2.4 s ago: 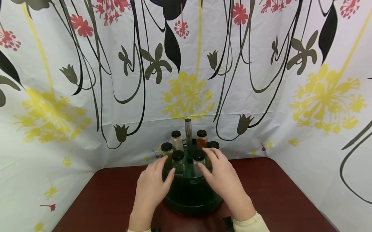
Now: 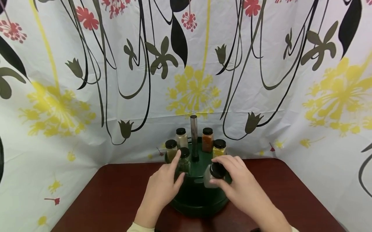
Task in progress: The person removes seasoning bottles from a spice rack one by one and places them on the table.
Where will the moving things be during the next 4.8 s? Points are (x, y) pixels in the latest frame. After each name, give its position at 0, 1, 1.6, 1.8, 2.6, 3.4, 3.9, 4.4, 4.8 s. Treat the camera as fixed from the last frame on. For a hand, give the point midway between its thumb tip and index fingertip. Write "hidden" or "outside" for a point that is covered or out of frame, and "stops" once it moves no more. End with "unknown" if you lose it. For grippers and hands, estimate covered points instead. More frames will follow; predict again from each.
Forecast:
black-capped bottle of grayish-white seasoning: (214, 175) (253, 216) (256, 217) (256, 217) (258, 222) stops
black-capped bottle of green herbs: (184, 160) (184, 160) (184, 160) (184, 160) (184, 160) (184, 160) (203, 163) stops
left hand: (187, 162) (189, 160) (183, 162) (181, 167) (192, 179) (199, 188) (179, 170) stops
right hand: (213, 172) (251, 213) (255, 216) (256, 216) (238, 205) (213, 164) (203, 154) (200, 157) (202, 152)

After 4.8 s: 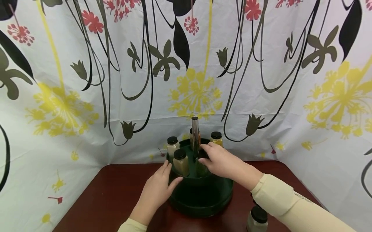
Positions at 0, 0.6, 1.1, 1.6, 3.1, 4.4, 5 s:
black-capped bottle of green herbs: (202, 162) (208, 159) (218, 182) (232, 213) (238, 220) stops
black-capped bottle of tan seasoning: (181, 162) (181, 162) (181, 162) (181, 162) (181, 162) (181, 162) (197, 165)
left hand: (180, 171) (180, 171) (181, 171) (182, 172) (183, 174) (195, 184) (199, 188)
right hand: (203, 153) (207, 150) (216, 172) (233, 207) (238, 218) (202, 164) (199, 159)

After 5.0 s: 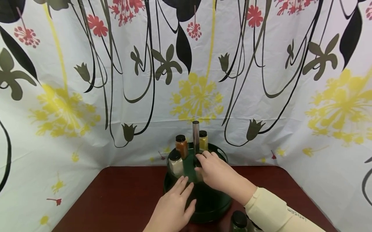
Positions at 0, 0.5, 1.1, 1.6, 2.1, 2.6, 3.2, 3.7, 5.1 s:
black-capped bottle of tan seasoning: (199, 169) (204, 170) (213, 189) (221, 210) (218, 223) (216, 226) stops
left hand: (199, 192) (194, 188) (194, 186) (194, 186) (190, 184) (189, 184) (189, 185) (189, 185) (202, 193)
right hand: (199, 163) (206, 155) (212, 177) (216, 200) (214, 217) (215, 226) (215, 227) (215, 226) (208, 191)

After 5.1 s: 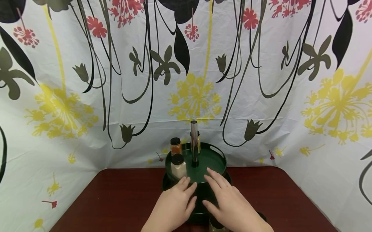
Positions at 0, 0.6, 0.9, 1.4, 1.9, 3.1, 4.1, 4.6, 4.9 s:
black-capped bottle of cream-white seasoning: (178, 167) (178, 167) (178, 167) (178, 167) (178, 167) (204, 170) (203, 165) (202, 190) (198, 211)
left hand: (201, 192) (209, 200) (206, 200) (183, 183) (186, 186) (189, 189) stops
right hand: (207, 189) (206, 192) (207, 193) (213, 190) (221, 185) (203, 163) (203, 155) (201, 180) (195, 201)

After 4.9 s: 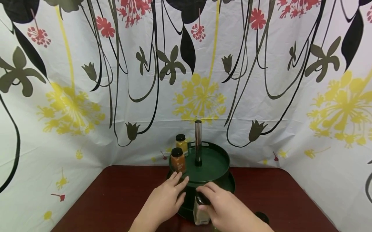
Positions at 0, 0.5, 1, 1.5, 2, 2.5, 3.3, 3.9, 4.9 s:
black-capped bottle of cream-white seasoning: (202, 209) (199, 221) (200, 224) stops
black-capped bottle of orange-red seasoning: (178, 160) (178, 160) (178, 160) (178, 160) (178, 160) (178, 160) (178, 160) (178, 160) (193, 171)
right hand: (199, 199) (196, 221) (198, 222) (197, 223) (197, 192) (197, 197) (202, 200) (216, 194) (197, 169)

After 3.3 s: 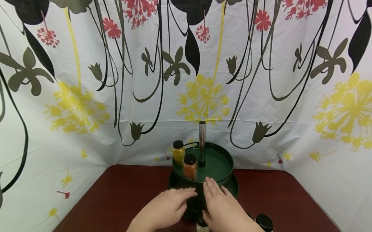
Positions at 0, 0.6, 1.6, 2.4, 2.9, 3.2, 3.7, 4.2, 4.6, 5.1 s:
black-capped bottle of orange-red seasoning: (190, 167) (190, 167) (199, 170) (196, 169) (192, 180) (191, 193) (193, 195) (194, 203) (190, 206) (186, 217)
left hand: (196, 200) (181, 180) (188, 187) stops
right hand: (205, 201) (219, 195) (201, 170) (200, 160) (193, 164) (192, 174) (194, 180) (190, 189) (188, 191) (183, 205)

